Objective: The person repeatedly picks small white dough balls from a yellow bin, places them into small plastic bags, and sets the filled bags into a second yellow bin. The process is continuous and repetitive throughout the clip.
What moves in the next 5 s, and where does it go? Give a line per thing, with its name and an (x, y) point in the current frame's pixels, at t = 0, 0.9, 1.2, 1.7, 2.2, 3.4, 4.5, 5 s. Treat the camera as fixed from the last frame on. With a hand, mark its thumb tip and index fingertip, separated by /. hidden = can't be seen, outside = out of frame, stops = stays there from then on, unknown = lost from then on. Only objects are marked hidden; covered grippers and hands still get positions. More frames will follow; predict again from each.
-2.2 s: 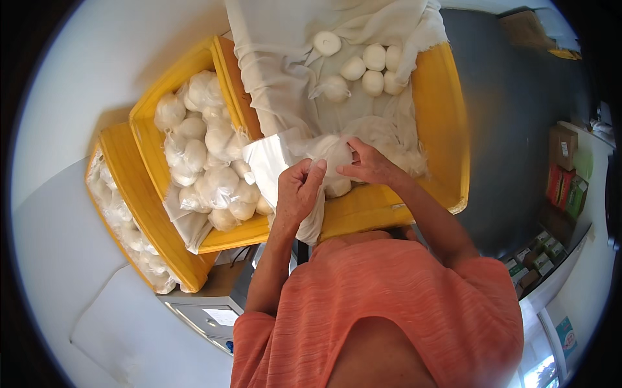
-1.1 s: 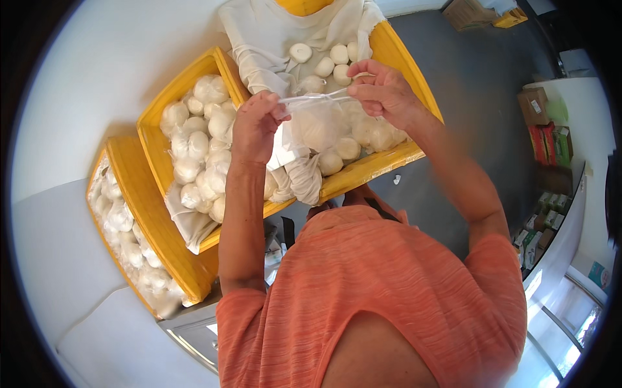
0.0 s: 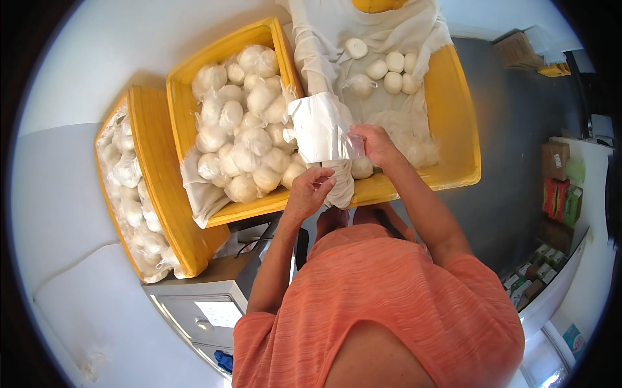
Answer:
white dough ball: (356, 48) (356, 48) (356, 48) (356, 48) (356, 48) (357, 36) (371, 131) (338, 153)
clear plastic bag: (328, 124) (268, 137) (190, 183) (244, 191) (355, 128) (366, 122) (366, 130) (342, 140)
left hand: (333, 180)/(332, 174) (246, 150)/(248, 149) (155, 228)/(151, 217) (194, 226)/(192, 223) (310, 143)/(309, 146) (324, 97)/(321, 97) (341, 124)/(357, 127) (333, 120)/(335, 130)
right hand: (352, 127)/(349, 127) (306, 146)/(297, 134) (294, 143)/(291, 129) (267, 199)/(268, 194) (404, 87)/(406, 89) (358, 34)/(360, 33) (391, 129)/(400, 123) (384, 128)/(380, 106)

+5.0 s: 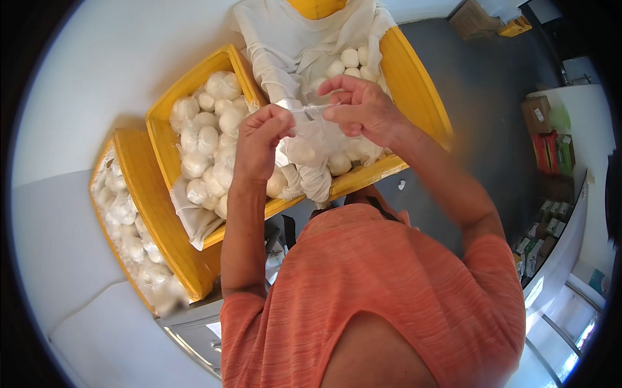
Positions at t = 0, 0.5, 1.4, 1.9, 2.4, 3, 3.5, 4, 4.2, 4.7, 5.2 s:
white dough ball: (303, 148) (347, 122) (329, 110) stops
white dough ball: (335, 70) (335, 70) (335, 70) (335, 70) (335, 70) (335, 70) (336, 74) (323, 74) (316, 103) (345, 89) (316, 115)
clear plastic bag: (309, 138) (351, 127) (329, 109) stops
clear plastic bag: hidden hidden (267, 140) (190, 201) (275, 167) (345, 101) (320, 94) (310, 89) (314, 104) (341, 98) (324, 119)
left hand: (282, 114)/(287, 123) (347, 142)/(341, 139) (254, 150)/(254, 148) (171, 221)/(168, 216) (274, 159)/(271, 161) (313, 97)/(312, 89) (303, 106)/(299, 104) (294, 96)/(294, 98) (300, 101)/(301, 108) (292, 92)/(297, 106) (261, 88)/(279, 99)
right hand: (330, 110)/(325, 93) (370, 134)/(371, 125) (283, 141)/(279, 135) (232, 178)/(230, 179) (276, 168)/(289, 160) (356, 89)/(362, 89) (336, 80)/(331, 72) (336, 71)/(314, 81) (316, 99)/(318, 109) (385, 109)/(385, 107) (388, 123)/(389, 123)

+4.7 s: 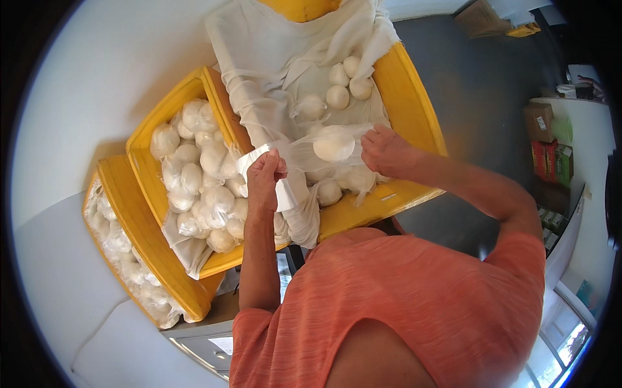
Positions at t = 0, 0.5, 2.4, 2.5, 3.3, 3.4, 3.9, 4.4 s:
white dough ball: (333, 144) (295, 222) hidden hidden (328, 155) (334, 161) (334, 161) hidden
clear plastic bag: (328, 148) (305, 210) (340, 207) (340, 206) (334, 152) (339, 157) (339, 157) hidden
left hand: (272, 148)/(279, 164) (230, 184)/(253, 193) (348, 209)/(350, 184) (349, 208)/(350, 188) (324, 172)/(319, 168) (335, 189)/(333, 178) (315, 233)/(313, 218) (292, 239)/(289, 228)
right hand: (378, 156)/(379, 154) (377, 205)/(378, 209) (342, 234)/(331, 181) (340, 230)/(332, 181) (376, 156)/(378, 149) (376, 170)/(376, 160) (300, 210)/(297, 215) (302, 163)/(306, 157)

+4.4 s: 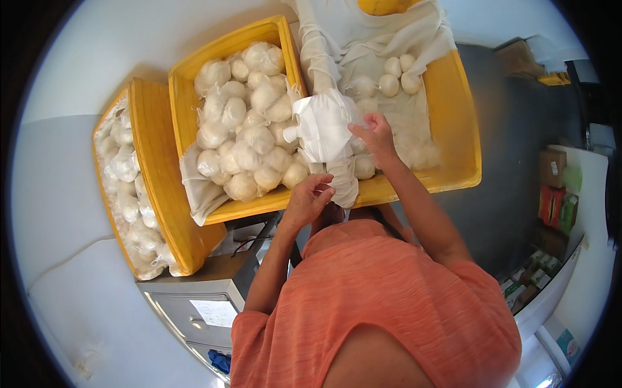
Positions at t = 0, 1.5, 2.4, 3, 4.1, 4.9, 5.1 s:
white dough ball: (389, 85) (389, 85) (389, 85) (389, 85) (415, 97) (359, 121) (360, 119)
clear plastic bag: (328, 121) (196, 215) (374, 96) (382, 104) (377, 97) (355, 120) (361, 120)
left hand: (331, 191)/(330, 180) (160, 224)/(161, 216) (324, 106)/(320, 111) (354, 86)/(356, 77) (346, 81)/(343, 82) (345, 106)/(341, 112) (337, 105)/(326, 117)
right hand: (356, 122)/(359, 120) (250, 173)/(248, 175) (414, 85)/(420, 86) (401, 90)/(399, 93) (423, 87)/(415, 83) (370, 135)/(372, 123) (391, 149)/(398, 140)

